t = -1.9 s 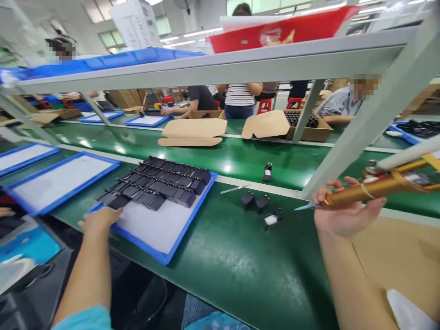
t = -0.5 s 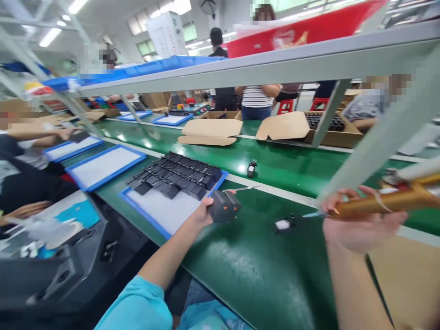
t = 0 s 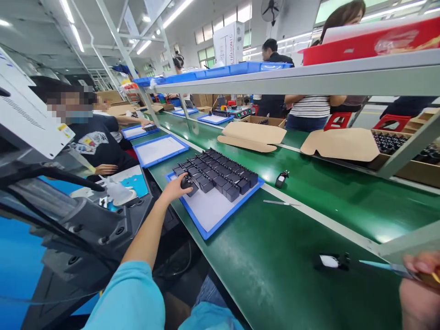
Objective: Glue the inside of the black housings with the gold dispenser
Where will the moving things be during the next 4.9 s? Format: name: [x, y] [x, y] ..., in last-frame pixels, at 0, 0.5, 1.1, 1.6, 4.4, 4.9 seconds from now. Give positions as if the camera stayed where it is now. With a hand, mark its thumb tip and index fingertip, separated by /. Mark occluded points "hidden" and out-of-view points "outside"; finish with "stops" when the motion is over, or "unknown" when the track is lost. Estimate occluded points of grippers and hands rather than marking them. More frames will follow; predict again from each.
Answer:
blue tray full of black housings: [214, 188] [214, 188] [214, 188] [214, 188] [191, 165] [172, 147]
blue tray with white liner: [160, 149] [160, 149] [160, 149] [160, 149] [160, 149] [166, 142]
black charger housing: [281, 180] [281, 180] [281, 180] [272, 170] [288, 259] [288, 259]
left hand: [192, 188]/[188, 174] [190, 184]/[188, 169] [249, 164]/[246, 150] [274, 176]/[276, 160] [213, 182]/[222, 174] [185, 156]/[182, 154]

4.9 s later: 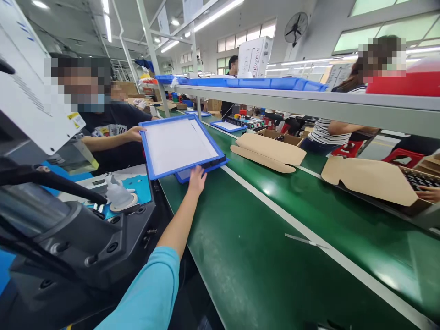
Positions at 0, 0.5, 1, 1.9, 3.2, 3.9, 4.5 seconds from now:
blue tray with white liner: [180, 145] [192, 167] [255, 219] [230, 211] stops
left hand: [199, 165]/[196, 162] [190, 190]/[188, 188] [238, 229]/[239, 221] [220, 226]/[214, 209] [389, 264]/[366, 221] outside/[307, 271] [294, 319]/[291, 265]

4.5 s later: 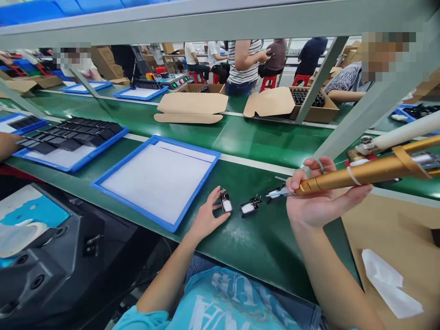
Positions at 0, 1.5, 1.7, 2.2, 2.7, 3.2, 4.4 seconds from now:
gold glue dispenser: [351, 176] [346, 178] [346, 179] [337, 180] [335, 182] [334, 176] [345, 177]
black charger housing: [225, 203] [250, 203] [249, 203] [242, 204] [245, 207] [224, 197] [224, 199]
left hand: [228, 214]/[221, 186] [244, 210]/[244, 197] [244, 210]/[244, 198] [244, 210]/[246, 195] [251, 211]/[250, 193] [229, 202]/[226, 191] [223, 199]/[228, 188]
right hand: [375, 181]/[320, 161] [339, 186]/[308, 174] [340, 187]/[307, 175] [339, 191]/[303, 167] [334, 192]/[296, 178] [332, 185]/[303, 162] [336, 184]/[312, 166]

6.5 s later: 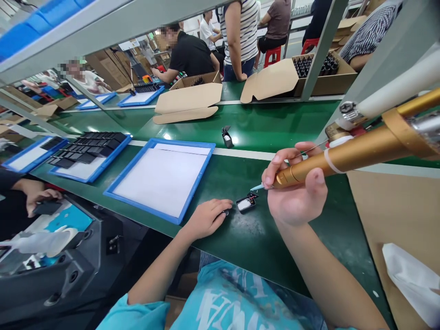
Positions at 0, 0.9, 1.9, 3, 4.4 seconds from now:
gold glue dispenser: [331, 161] [341, 154] [355, 145] [354, 144] [336, 159]
black charger housing: [225, 212] [201, 198] [163, 166] stops
black charger housing: [227, 138] [227, 138] [196, 128] [267, 195] [209, 204]
left hand: [226, 214]/[234, 207] [194, 183]/[203, 176] [209, 136]/[196, 122] [273, 215]/[275, 179] [219, 214]/[219, 184]
right hand: [318, 168]/[300, 148] [325, 159]/[316, 154] [334, 152]/[323, 144] [339, 148]/[328, 143] [318, 164]/[307, 153]

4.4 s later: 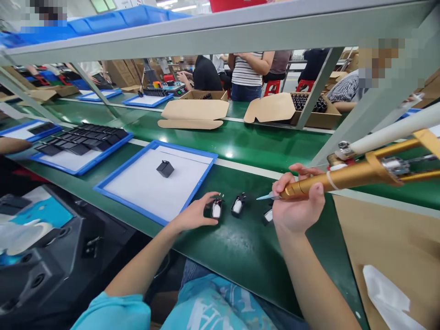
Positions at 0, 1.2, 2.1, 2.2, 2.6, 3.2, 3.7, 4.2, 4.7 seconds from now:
gold glue dispenser: [330, 181] [330, 202] [327, 204] [327, 205] [327, 206] [326, 202] [326, 200] stops
black charger housing: [216, 209] [228, 218] [239, 222] [243, 221] [245, 222] [224, 218] [216, 219] [215, 227] [215, 225]
left hand: [216, 223]/[218, 193] [236, 221]/[233, 207] [245, 226]/[244, 208] [248, 226]/[246, 208] [250, 226]/[248, 207] [229, 223]/[227, 207] [224, 222]/[227, 208] [221, 227]/[227, 211] [222, 221]/[224, 217]
right hand: [316, 183]/[307, 173] [314, 210]/[294, 189] [320, 215]/[296, 185] [318, 215]/[294, 188] [319, 215]/[293, 202] [319, 213]/[299, 183] [317, 207]/[300, 180] [316, 207]/[299, 179] [314, 205]/[298, 179]

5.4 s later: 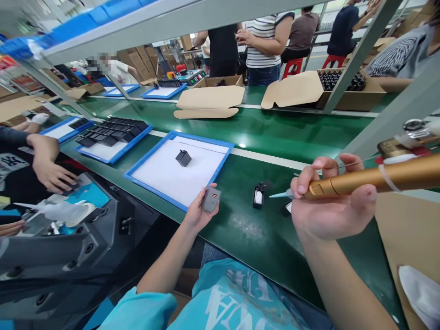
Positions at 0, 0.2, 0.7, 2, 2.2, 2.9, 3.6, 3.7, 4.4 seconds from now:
gold glue dispenser: [382, 178] [383, 175] [387, 171] [388, 176] [388, 178] [388, 179] [387, 183] [387, 183] [385, 177]
black charger housing: [258, 196] [258, 196] [258, 196] [255, 201] [257, 199] [256, 199] [272, 200] [273, 200] [260, 197]
black charger housing: [210, 199] [192, 179] [199, 178] stops
left hand: [205, 185]/[217, 184] [197, 177]/[192, 168] [262, 209]/[258, 173] [259, 206]/[254, 194] [261, 206]/[255, 193] [261, 206]/[256, 192] [280, 209]/[273, 192] [279, 209]/[273, 191] [267, 205]/[260, 192]
right hand: [370, 182]/[346, 158] [368, 180]/[345, 159] [370, 176]/[349, 156] [367, 182]/[346, 160] [367, 185]/[346, 165] [376, 189]/[344, 165] [376, 195]/[340, 171] [375, 193]/[336, 177] [370, 185]/[343, 164]

